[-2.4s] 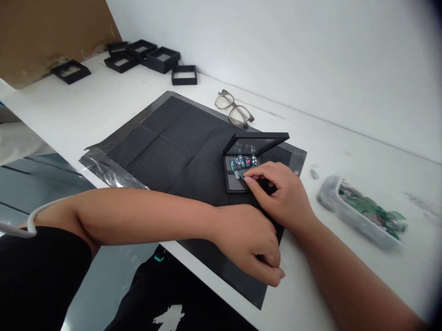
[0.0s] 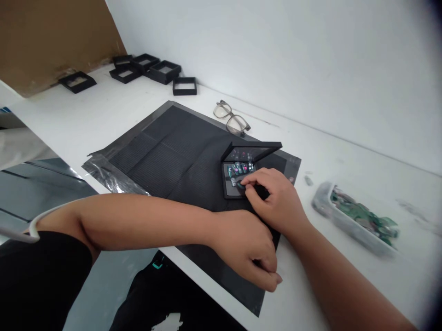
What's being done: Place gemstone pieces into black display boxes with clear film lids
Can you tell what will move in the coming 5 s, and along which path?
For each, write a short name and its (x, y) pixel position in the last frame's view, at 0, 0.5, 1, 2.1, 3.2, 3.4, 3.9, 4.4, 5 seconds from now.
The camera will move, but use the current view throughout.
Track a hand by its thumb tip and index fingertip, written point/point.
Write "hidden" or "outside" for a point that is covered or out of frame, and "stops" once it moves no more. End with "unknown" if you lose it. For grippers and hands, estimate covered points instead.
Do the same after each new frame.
clear plastic tub of green pieces: (356, 220) (356, 220) (356, 220) (356, 220) (356, 220) (356, 220) (348, 219) (353, 260) (370, 270)
left hand: (284, 289)/(246, 269) (283, 288)/(246, 269) (284, 289)/(246, 270) (281, 282)/(246, 267) (293, 289)/(246, 263) (291, 289)/(245, 261) (298, 284)/(251, 268) (304, 264)/(274, 249) (319, 317)/(299, 255)
right hand: (249, 185)/(242, 186) (246, 187)/(237, 185) (243, 183)/(238, 179) (242, 181)/(238, 179) (258, 181)/(247, 178) (314, 184)/(297, 171) (343, 217)/(341, 208) (368, 227)/(366, 228) (347, 250)/(365, 261)

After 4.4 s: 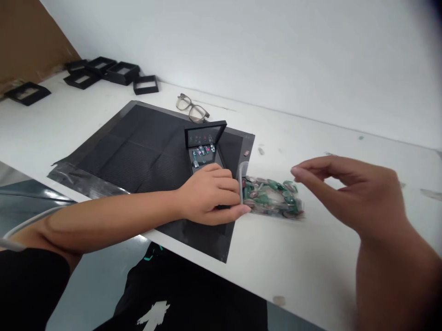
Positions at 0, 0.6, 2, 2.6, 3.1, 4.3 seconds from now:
clear plastic tub of green pieces: (271, 195) (278, 198) (276, 205) (278, 202) (277, 202) (266, 192)
teal patterned gemstone piece: hidden hidden (265, 191) (288, 187) (301, 180) (247, 201)
left hand: (248, 211)/(231, 209) (252, 240)/(250, 209) (239, 235)/(262, 184) (244, 236)/(263, 194) (242, 236)/(263, 191) (251, 215)/(246, 204)
right hand: (289, 173)/(292, 176) (283, 196)/(297, 202) (266, 191)/(259, 189) (278, 195)/(282, 193) (294, 180)/(292, 189) (247, 203)/(255, 209)

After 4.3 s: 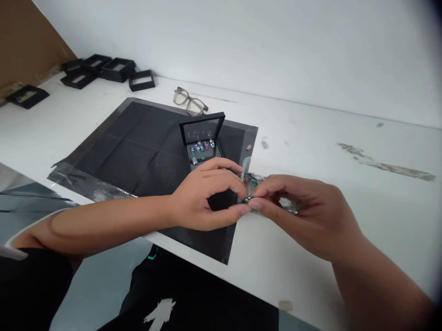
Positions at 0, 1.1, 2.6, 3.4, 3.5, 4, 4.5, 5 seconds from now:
clear plastic tub of green pieces: (268, 188) (302, 182) (306, 182) stops
teal patterned gemstone piece: (247, 200) (253, 227) (255, 205) (245, 197) (250, 193) (216, 173) (208, 157) (207, 154)
left hand: (252, 214)/(246, 202) (258, 243)/(248, 227) (249, 216)/(245, 206) (248, 182)/(238, 212) (239, 170)/(233, 220) (233, 267)/(204, 250) (240, 274)/(211, 257) (238, 256)/(216, 253)
right hand: (247, 202)/(256, 208) (288, 167)/(292, 165) (254, 222)/(251, 201) (240, 207)/(241, 189) (244, 202)/(247, 182) (215, 176)/(213, 167) (205, 161)/(205, 156) (206, 155)/(207, 151)

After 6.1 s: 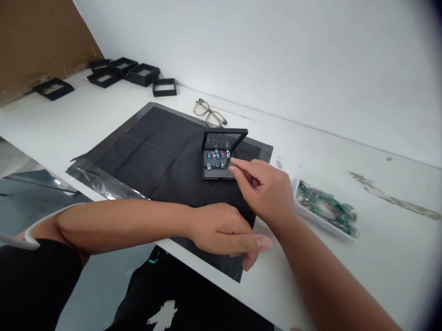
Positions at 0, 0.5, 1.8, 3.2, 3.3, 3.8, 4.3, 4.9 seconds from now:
clear plastic tub of green pieces: (323, 208) (323, 208) (278, 246) (270, 241) (270, 241) (274, 246) (286, 259) (286, 259)
teal oval gemstone piece: hidden hidden hidden hidden hidden (273, 257) (280, 246) (274, 241)
left hand: (280, 255)/(246, 275) (274, 263)/(248, 279) (266, 316)/(250, 268) (269, 295)/(249, 267) (268, 293)/(248, 266) (270, 290)/(256, 268) (274, 257)/(273, 244) (281, 261)/(279, 235)
right hand: (234, 167)/(228, 161) (358, 206)/(365, 199) (344, 226)/(351, 218) (274, 271)/(285, 291) (275, 267)/(283, 286) (284, 255)/(290, 269) (285, 254)/(289, 262) (274, 269)/(279, 261)

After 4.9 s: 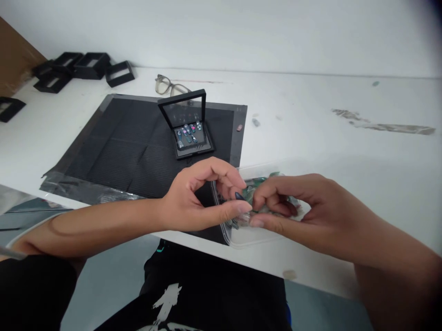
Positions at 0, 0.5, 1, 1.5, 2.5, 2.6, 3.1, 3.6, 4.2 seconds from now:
clear plastic tub of green pieces: (257, 204) (284, 181) (303, 165) stops
teal oval gemstone piece: (240, 197) (239, 181) (243, 218) (243, 202) (202, 141) (201, 141) (195, 138) stops
left hand: (249, 215)/(242, 189) (246, 205)/(240, 180) (253, 225)/(210, 198) (245, 192)/(222, 183) (235, 231)/(240, 230) stops

